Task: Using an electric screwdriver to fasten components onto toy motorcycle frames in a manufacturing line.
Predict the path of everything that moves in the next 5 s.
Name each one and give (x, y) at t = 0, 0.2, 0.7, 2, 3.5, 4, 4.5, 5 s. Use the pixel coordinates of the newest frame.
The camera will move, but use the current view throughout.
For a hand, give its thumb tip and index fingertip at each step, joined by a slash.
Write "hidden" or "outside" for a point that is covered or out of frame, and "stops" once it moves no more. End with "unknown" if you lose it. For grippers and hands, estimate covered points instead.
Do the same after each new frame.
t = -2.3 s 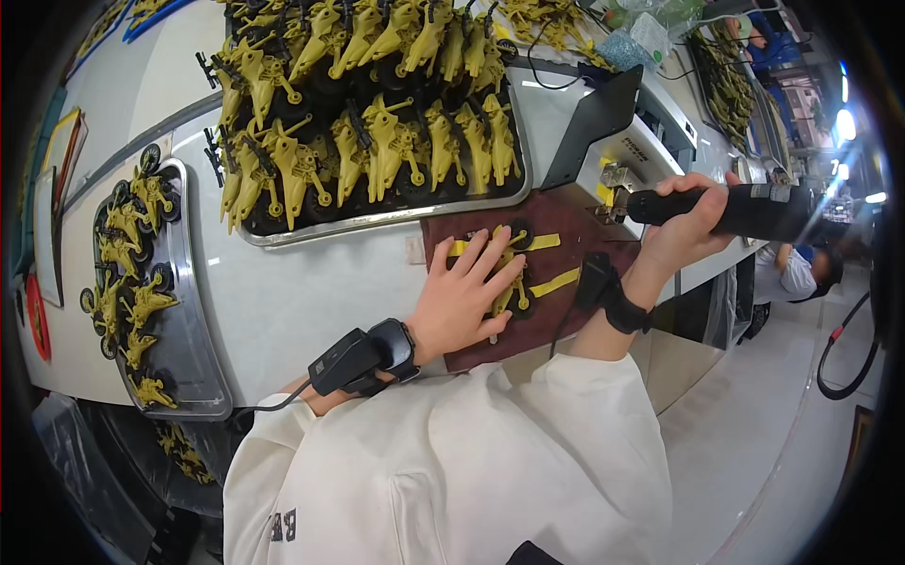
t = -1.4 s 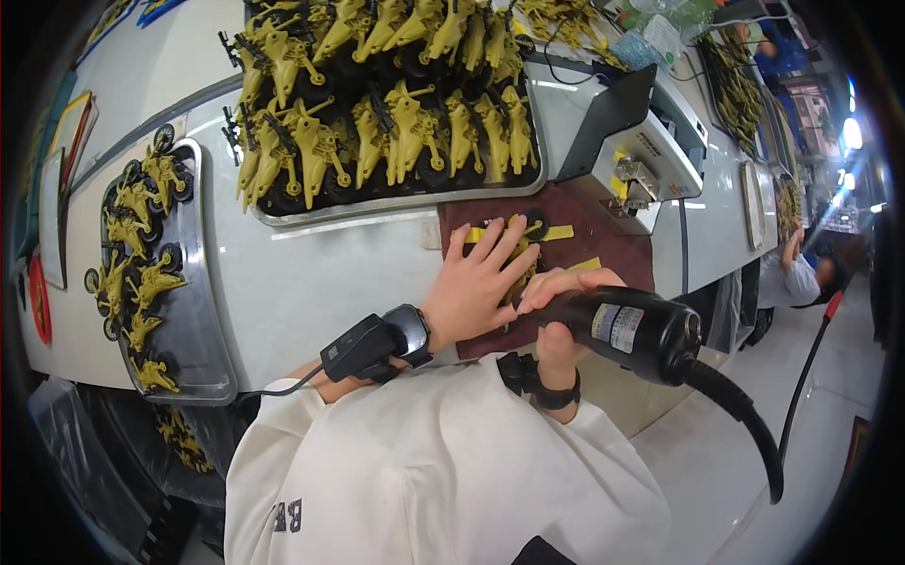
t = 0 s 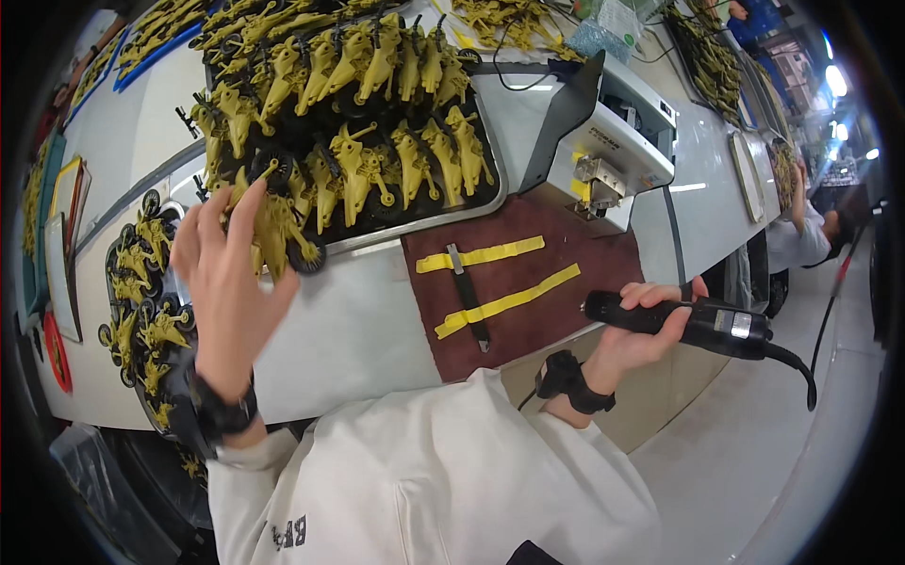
black electric screwdriver: (682, 322) (689, 287) (673, 299) (679, 325) (717, 266) (679, 293) (665, 264) (710, 291)
yellow toy motorcycle: (274, 226) (476, 287) (487, 284) (490, 267) (490, 267) (490, 267) (490, 267) (482, 294)
left hand: (269, 270)/(260, 188) (458, 334)/(475, 259) (504, 316)/(504, 253) (508, 284)/(517, 296) unknown
right hand: (691, 308)/(695, 272) (690, 262)/(709, 238) (721, 311)/(714, 238) (706, 350)/(706, 263) (717, 279)/(715, 221) (658, 299)/(684, 264) (616, 282)/(664, 230) (731, 347)/(753, 253)

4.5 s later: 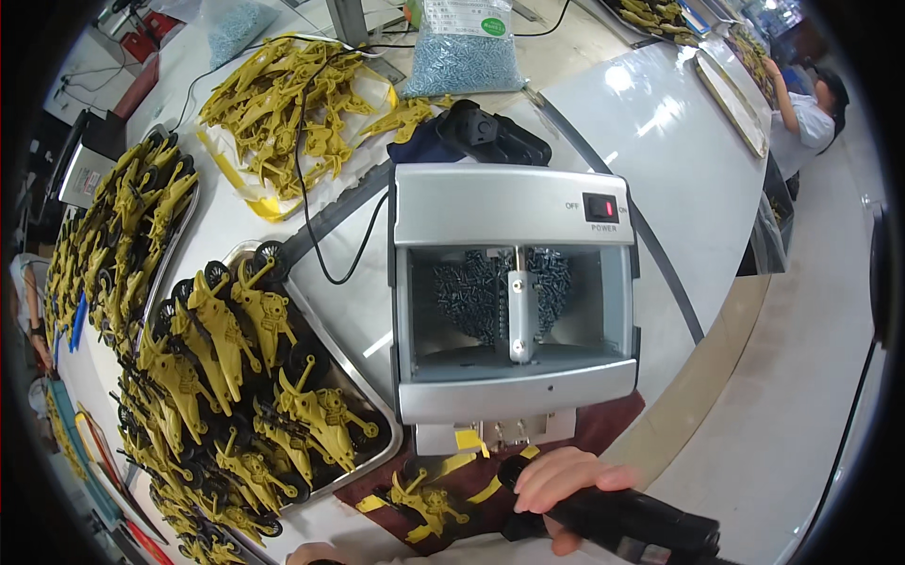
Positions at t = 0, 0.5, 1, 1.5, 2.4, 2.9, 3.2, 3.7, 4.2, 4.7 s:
black electric screwdriver: (615, 516) (661, 564) outside outside outside outside outside outside outside outside
yellow toy motorcycle: (424, 501) (444, 488) (438, 488) (443, 486) (445, 479) stops
right hand: (545, 542)/(616, 470) outside/(747, 519) outside outside/(515, 563) outside outside/(413, 562) outside outside/(510, 543) outside outside

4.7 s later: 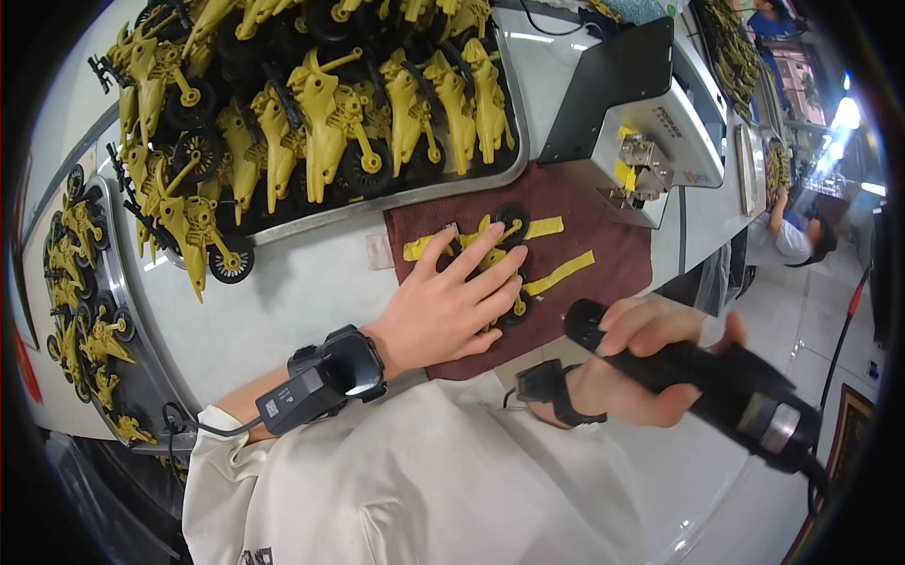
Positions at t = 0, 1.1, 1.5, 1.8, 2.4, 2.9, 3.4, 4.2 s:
black electric screwdriver: (696, 381) (767, 228) (660, 404) (645, 397) (661, 422) (718, 348) (714, 348) (765, 260)
yellow toy motorcycle: (491, 263) (491, 263) (489, 263) (492, 266) (511, 258) (82, 323) hidden hidden
yellow toy motorcycle: (191, 230) (191, 230) (191, 230) (191, 230) (191, 230) (191, 230) (190, 234) (489, 259)
left hand: (492, 334)/(512, 286) (490, 332)/(513, 282) (491, 330)/(513, 282) (490, 330)/(514, 282) (513, 306)/(527, 268) (96, 305)/(57, 281) (190, 281)/(198, 192) (484, 322)/(522, 271)
right hand: (695, 425)/(748, 315) (769, 183)/(796, 175) (627, 439)/(709, 338) (618, 413)/(674, 331) (674, 446)/(718, 371) (755, 358)/(764, 297) (732, 348)/(753, 310) (796, 267)/(789, 202)

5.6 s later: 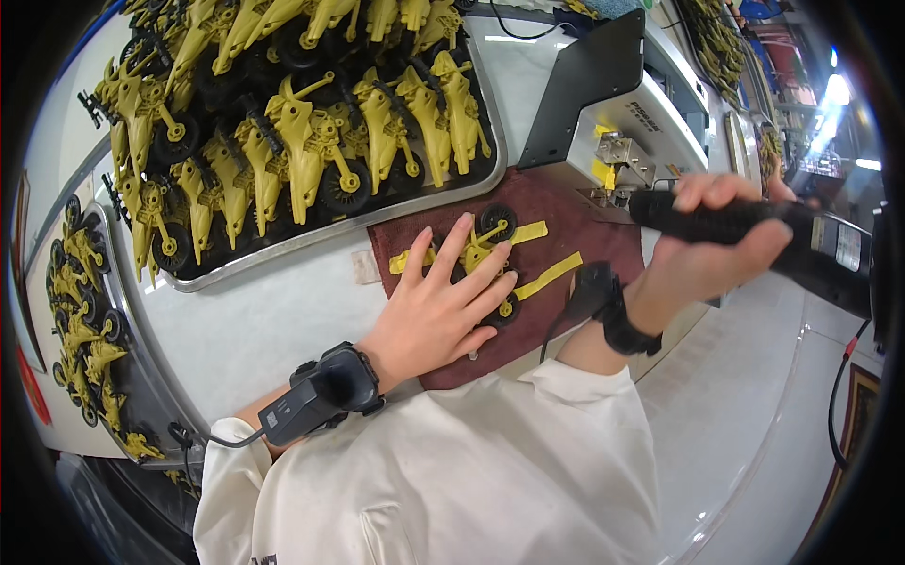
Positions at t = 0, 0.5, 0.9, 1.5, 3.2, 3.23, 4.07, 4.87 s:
black electric screwdriver: (756, 237) (651, 309) (717, 365) (706, 306) (646, 375) (644, 377) (647, 409) (714, 377)
left hand: (487, 334)/(512, 279) (488, 331)/(507, 285) (490, 326)/(514, 278) (487, 329)/(518, 278) (487, 325)/(511, 277) (487, 326)/(511, 278) (486, 328)/(514, 277) (476, 315)/(512, 278)
right hand: (792, 242)/(773, 175) (627, 370)/(676, 219) (709, 460)/(766, 304) (721, 394)/(738, 237) (624, 418)/(653, 316) (626, 419)/(658, 316) (628, 470)/(678, 350) (751, 425)/(772, 329)

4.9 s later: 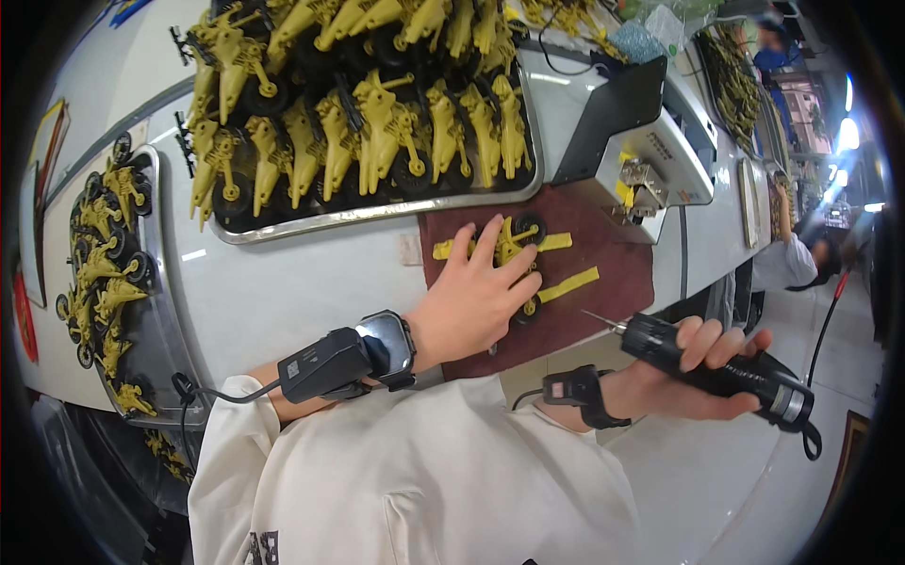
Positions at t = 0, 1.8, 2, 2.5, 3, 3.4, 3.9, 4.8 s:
black electric screwdriver: (714, 367) (758, 226) (737, 268) (677, 305) (692, 318) (672, 281) (759, 270) (672, 223)
yellow toy motorcycle: (509, 263) (160, 347) stops
yellow toy motorcycle: (383, 124) (510, 265) (511, 263) (511, 277) (510, 279) (512, 277) (511, 275) (509, 268)
left hand: (500, 309)/(537, 277) (506, 321)/(533, 254) (507, 321)/(530, 251) (504, 325)/(528, 268) (503, 327)/(528, 267) (506, 327)/(532, 266) stops
right hand: (750, 410)/(765, 323) (762, 203)/(760, 185) (749, 268)/(742, 230) (679, 351)/(685, 262) (711, 364)/(716, 266) (646, 299)/(664, 236) (792, 278)/(785, 227) (660, 223)/(661, 183)

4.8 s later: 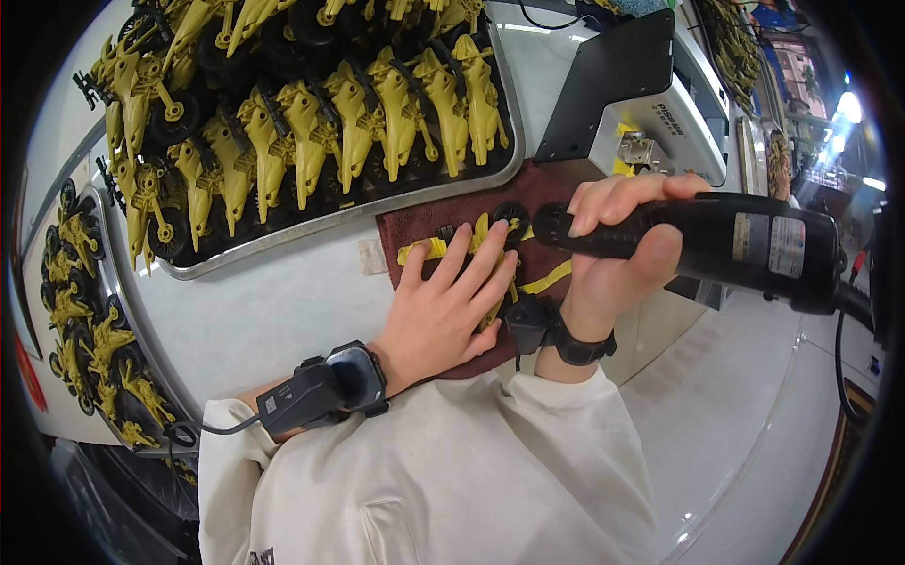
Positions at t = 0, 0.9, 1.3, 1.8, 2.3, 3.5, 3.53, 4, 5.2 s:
black electric screwdriver: (690, 240) (676, 350) (664, 338) (764, 265) (664, 389) (775, 240) (775, 247) (643, 438) (690, 266)
yellow toy motorcycle: (488, 264) (489, 267) (486, 264) (488, 267) (490, 269) (488, 267) (489, 266) (489, 268) (372, 324)
right hand: (677, 249)/(675, 178) (673, 408)/(705, 281) (615, 380)/(641, 244) (787, 270)/(782, 221) (657, 432)/(687, 340) (806, 234)/(800, 199) (802, 233)/(796, 200) (596, 484)/(668, 379) (692, 256)/(714, 219)

